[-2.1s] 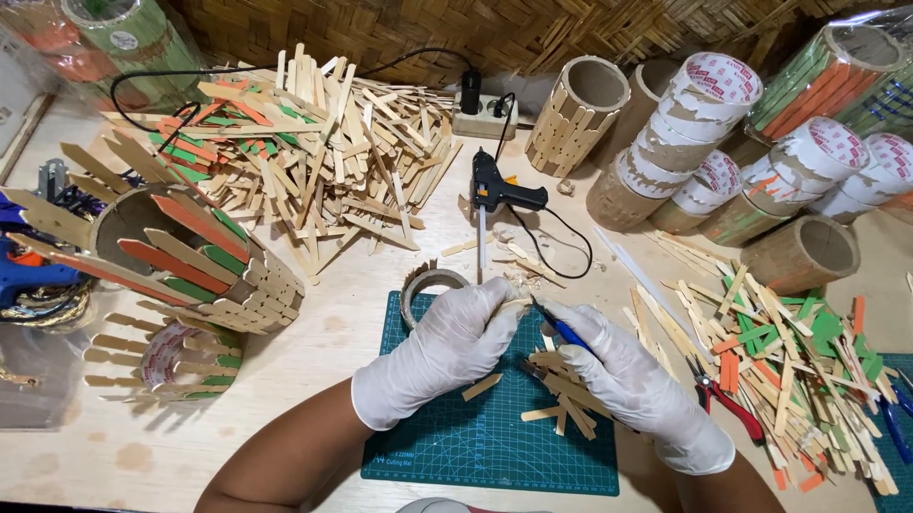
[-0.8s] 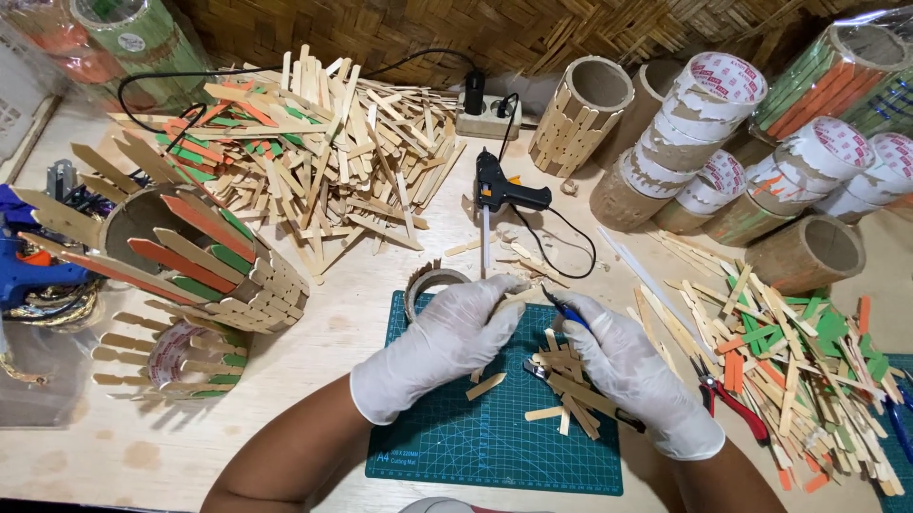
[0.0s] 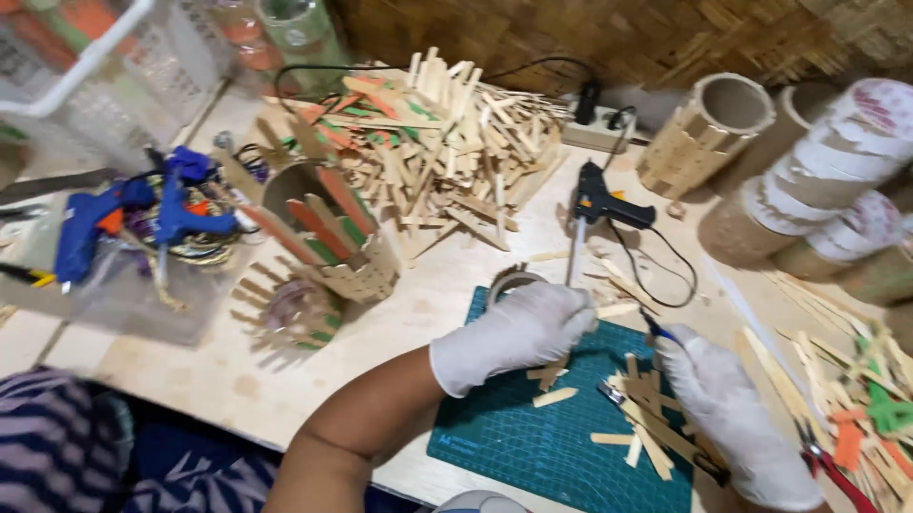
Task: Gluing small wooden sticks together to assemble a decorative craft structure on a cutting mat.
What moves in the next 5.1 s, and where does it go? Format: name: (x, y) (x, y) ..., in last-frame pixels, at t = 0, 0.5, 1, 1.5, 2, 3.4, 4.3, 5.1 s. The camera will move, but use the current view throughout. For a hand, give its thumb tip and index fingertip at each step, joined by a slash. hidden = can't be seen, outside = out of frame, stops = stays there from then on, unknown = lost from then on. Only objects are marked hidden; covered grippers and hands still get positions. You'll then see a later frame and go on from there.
blue-handled cutting pliers: (658, 331) (653, 331) (683, 325) (714, 340) (701, 333) (679, 333) (666, 334) (670, 333)
plain wooden craft stick: (611, 311) (606, 310) (621, 308) (639, 335) (631, 313) (627, 307) (625, 309) (618, 313)
left hand: (597, 315)/(581, 326) (589, 313)/(579, 324) (599, 311)/(585, 328) (610, 334)/(599, 357) (609, 309)/(596, 336) (600, 305)/(585, 327) (600, 309)/(580, 337) (597, 315)/(574, 335)
right hand: (662, 336)/(656, 333) (651, 336)/(642, 341) (688, 325)/(660, 336) (648, 346)/(666, 298) (654, 334)/(663, 310) (669, 345)/(650, 311) (684, 343)/(652, 322) (677, 355)/(654, 318)

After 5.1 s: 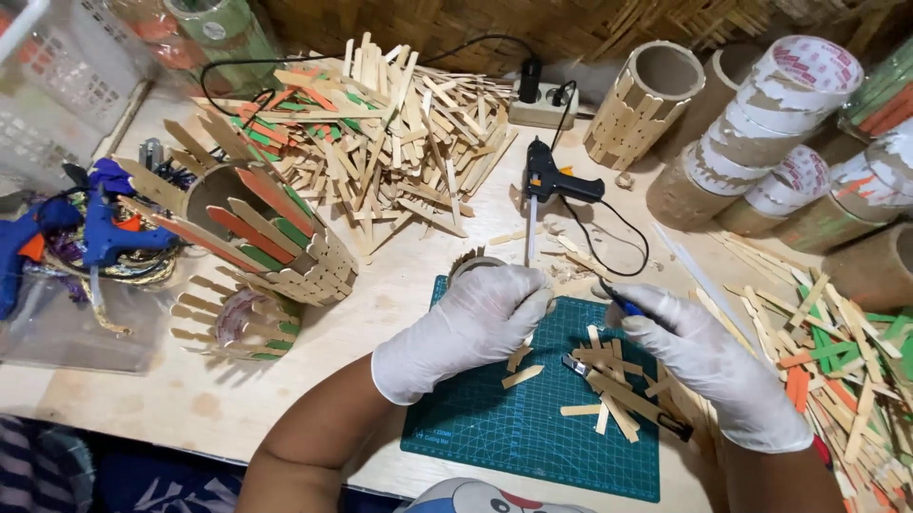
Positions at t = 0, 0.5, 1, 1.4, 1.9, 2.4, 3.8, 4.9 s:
left hand: (547, 293)/(528, 315) (551, 285)/(533, 318) (547, 289)/(535, 319) (549, 289)/(534, 319) (548, 289)/(533, 318) (553, 283)/(539, 313) (557, 283)/(551, 308) (557, 283)/(544, 315)
right hand: (629, 322)/(607, 289) (621, 319)/(603, 289) (635, 310)/(599, 290) (629, 318)/(602, 294) (613, 319)/(597, 288) (609, 316)/(600, 288) (625, 313)/(598, 296) (626, 307)/(599, 291)

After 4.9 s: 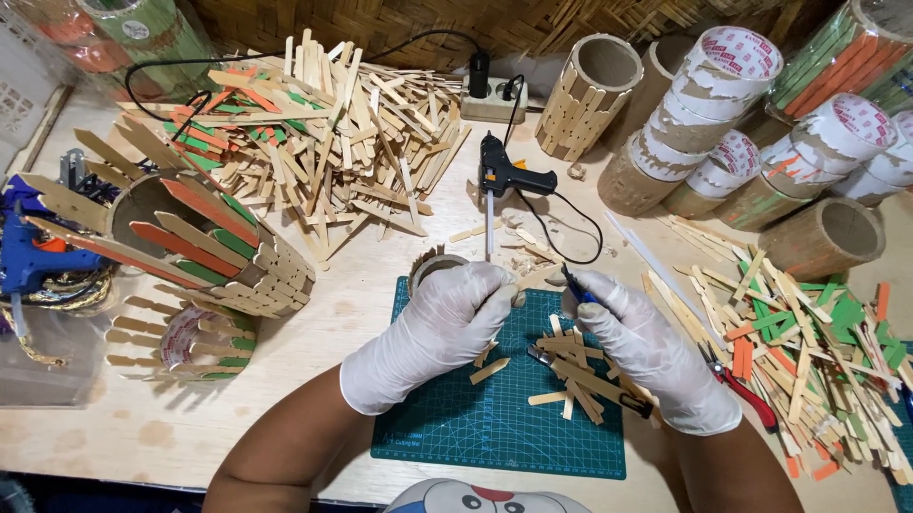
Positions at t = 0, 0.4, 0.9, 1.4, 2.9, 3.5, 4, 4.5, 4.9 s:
right hand: (581, 297)/(556, 283) (572, 298)/(557, 274) (582, 296)/(562, 281) (573, 304)/(569, 260) (568, 300)/(571, 267) (595, 314)/(566, 296) (596, 314)/(565, 290) (604, 315)/(562, 295) (608, 303)/(558, 309)

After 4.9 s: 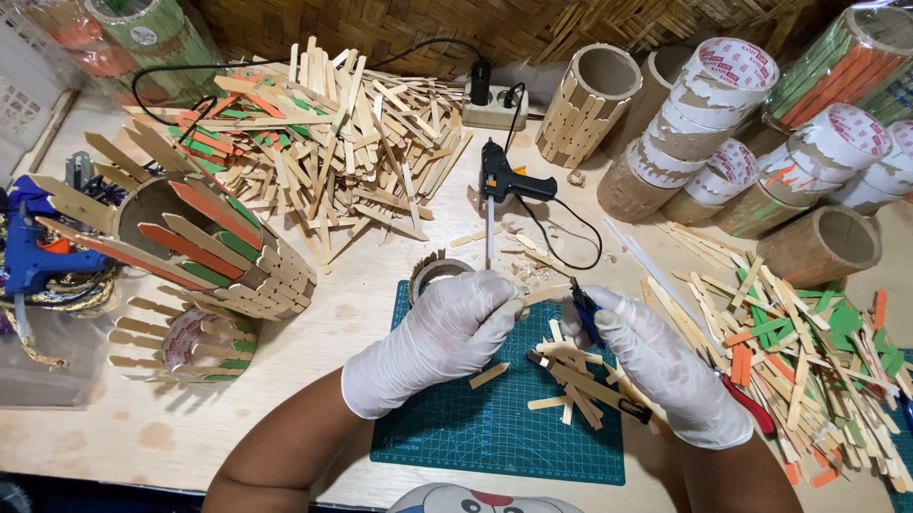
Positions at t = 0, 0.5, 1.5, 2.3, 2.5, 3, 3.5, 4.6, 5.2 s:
right hand: (609, 308)/(559, 314) (604, 312)/(556, 305) (600, 312)/(570, 297) (593, 315)/(569, 291) (596, 318)/(570, 298) (595, 316)/(565, 302) (596, 317)/(569, 295) stops

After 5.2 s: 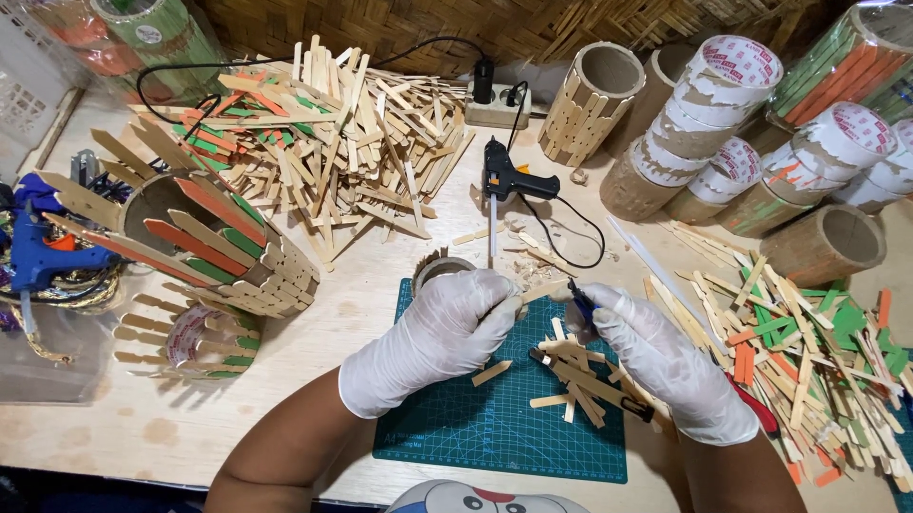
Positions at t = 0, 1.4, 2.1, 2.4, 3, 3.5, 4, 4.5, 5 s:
blue-handled cutting pliers: (582, 302) (584, 300) (600, 298) (600, 305) (607, 308) (619, 295) (604, 320) (606, 321) (597, 332)
plain wooden craft stick: (539, 292) (539, 291) (541, 290) (542, 294) (545, 303) (552, 306) (541, 294) (541, 296) (537, 306)
left hand: (515, 299)/(495, 321) (514, 301)/(496, 323) (520, 300)/(508, 330) (519, 304)/(509, 335) (522, 315)/(518, 340) (533, 304)/(513, 338) (527, 293)/(512, 326) (528, 301)/(513, 329) (527, 313)/(517, 341)
right hand: (604, 316)/(573, 295) (596, 318)/(568, 290) (590, 312)/(576, 271) (575, 322)/(579, 265) (584, 310)/(587, 268) (590, 291)/(589, 266) (623, 346)/(566, 287) (636, 340)/(557, 290) (616, 347)/(556, 302)

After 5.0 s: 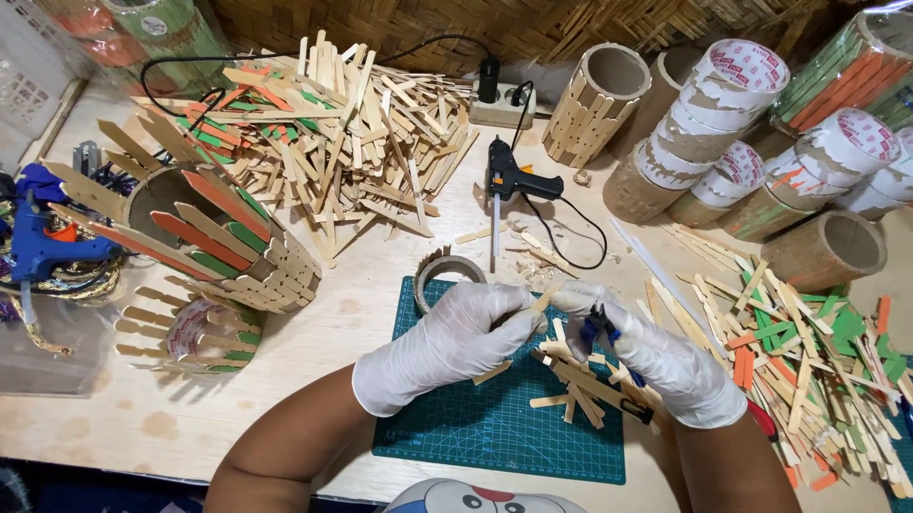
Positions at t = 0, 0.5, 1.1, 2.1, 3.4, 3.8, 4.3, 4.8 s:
blue-handled cutting pliers: (601, 329) (589, 310) (592, 317) (596, 339) (590, 337) (601, 321) (597, 308) (589, 310)
left hand: (533, 308)/(522, 336) (540, 304)/(520, 330) (539, 304)/(529, 306) (534, 293)/(547, 280) (528, 297)/(541, 286) (536, 304)/(544, 298) (554, 318)/(548, 333) (546, 316)/(540, 329)
right hand: (619, 344)/(559, 299) (581, 315)/(553, 266) (580, 326)/(562, 279) (577, 347)/(567, 293) (575, 348)/(572, 298) (586, 328)/(580, 282) (586, 313)/(560, 272) (581, 324)/(566, 279)

